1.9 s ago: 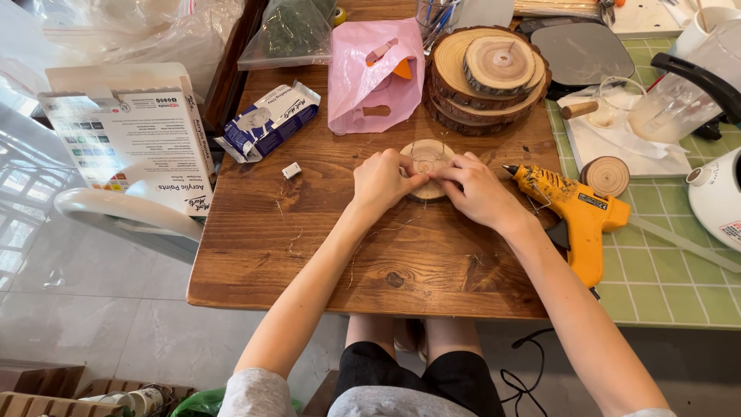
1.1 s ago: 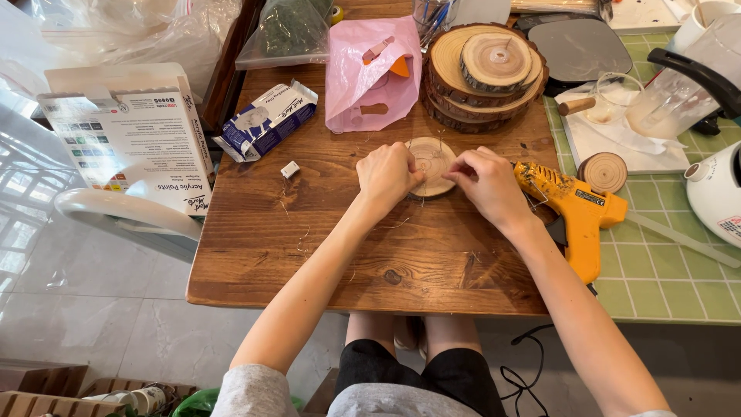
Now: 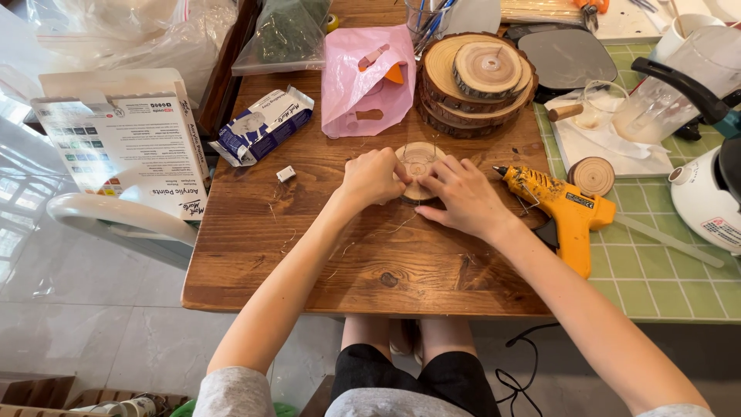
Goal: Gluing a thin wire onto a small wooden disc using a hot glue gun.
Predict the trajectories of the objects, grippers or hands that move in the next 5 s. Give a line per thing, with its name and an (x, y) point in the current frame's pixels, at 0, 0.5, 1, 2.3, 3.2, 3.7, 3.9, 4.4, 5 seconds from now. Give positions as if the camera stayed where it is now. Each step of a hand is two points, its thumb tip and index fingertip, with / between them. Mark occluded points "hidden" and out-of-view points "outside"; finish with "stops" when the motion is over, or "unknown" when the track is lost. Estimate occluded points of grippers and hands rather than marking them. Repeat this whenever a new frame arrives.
thin silver wire: (413, 197) (412, 202) (404, 194) (406, 181) (405, 176) (408, 177) (408, 177) (409, 178) (414, 177)
left hand: (400, 184)/(403, 181) (401, 184)/(402, 181) (406, 185)/(402, 184) (425, 149)/(397, 183) (411, 169)/(404, 188) (421, 177)/(393, 193) (420, 177)/(400, 189) (407, 146)/(404, 181) (408, 175)/(404, 187)
right hand: (424, 213)/(423, 184) (420, 190)/(422, 184) (421, 183)/(426, 178) (418, 179)/(423, 177) (420, 178)/(424, 175) (421, 180)/(424, 175) (422, 180)/(424, 174) (415, 190)/(424, 178) (422, 178)/(427, 177)

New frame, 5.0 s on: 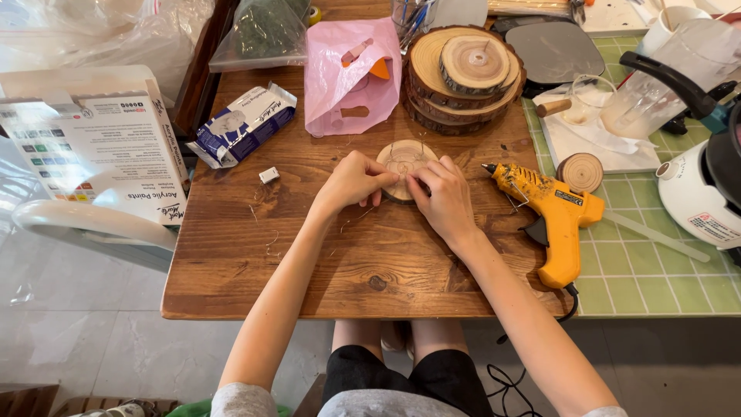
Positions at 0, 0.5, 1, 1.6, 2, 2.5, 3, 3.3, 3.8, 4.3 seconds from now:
left hand: (394, 176)/(391, 188) (392, 179)/(392, 176) (391, 161)/(394, 158) (410, 176)/(412, 169) (400, 180)/(395, 181) (404, 185)/(405, 184) (404, 171)/(400, 169) (407, 172)/(407, 161) (410, 172)/(412, 166) (415, 175)/(414, 167)

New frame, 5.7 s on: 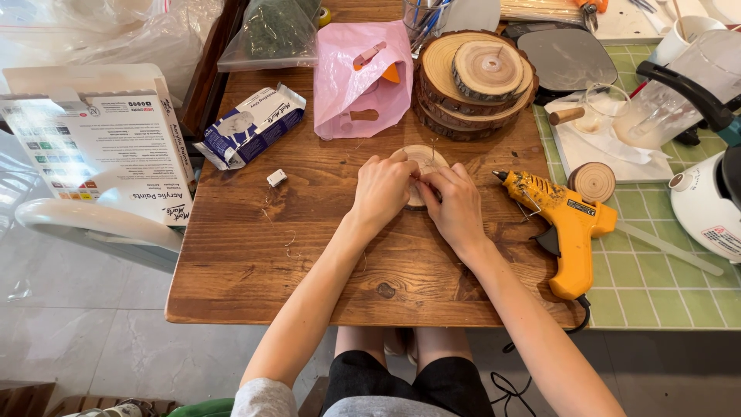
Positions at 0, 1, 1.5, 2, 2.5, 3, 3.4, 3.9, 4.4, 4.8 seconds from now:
thin silver wire: (412, 181) (369, 207) (366, 228) (371, 209) (371, 207) (365, 235) stops
left hand: (403, 180)/(412, 175) (294, 107)/(289, 125) (418, 167)/(411, 159) (338, 118)/(339, 125) (337, 118)/(330, 112) (419, 173)/(420, 167) (415, 174)/(414, 173) stops
right hand: (420, 187)/(422, 180) (416, 183)/(420, 180) (418, 183)/(424, 182) (418, 183)/(422, 182) (418, 183)/(422, 180) (420, 186)/(424, 179) (423, 188)/(424, 179) (430, 182)/(437, 180) (416, 190)/(422, 182) (416, 190)/(422, 184)

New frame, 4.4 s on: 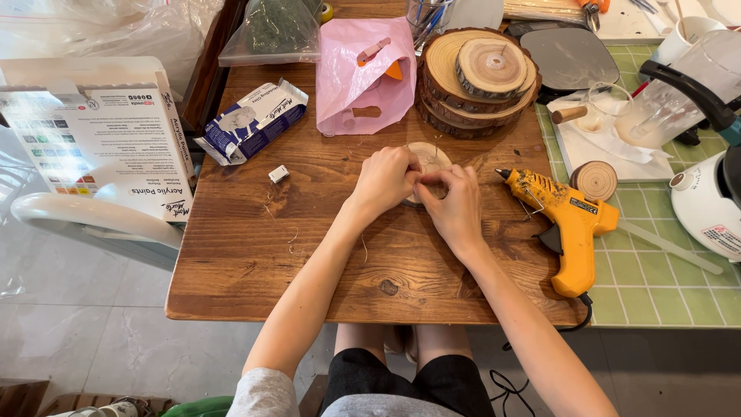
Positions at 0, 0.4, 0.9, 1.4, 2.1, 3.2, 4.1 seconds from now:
thin silver wire: (364, 236) (365, 238) (368, 237) (366, 218) (410, 183) (371, 179) (362, 230)
left hand: (410, 172)/(413, 172) (411, 173)/(412, 170) (413, 172)/(413, 171) (407, 177)/(400, 172) (399, 176)/(403, 167) (335, 104)/(336, 124) (400, 174)/(404, 177)

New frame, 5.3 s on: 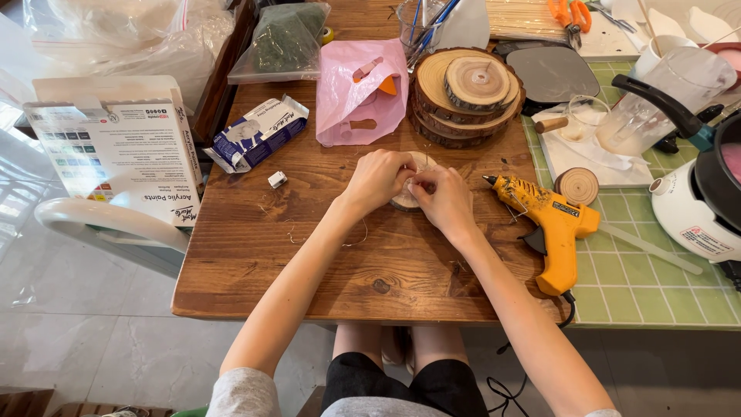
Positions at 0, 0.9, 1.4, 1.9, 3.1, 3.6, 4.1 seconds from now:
thin silver wire: (366, 226) (369, 230) (372, 231) (374, 232) (372, 232) (367, 227) (390, 215)

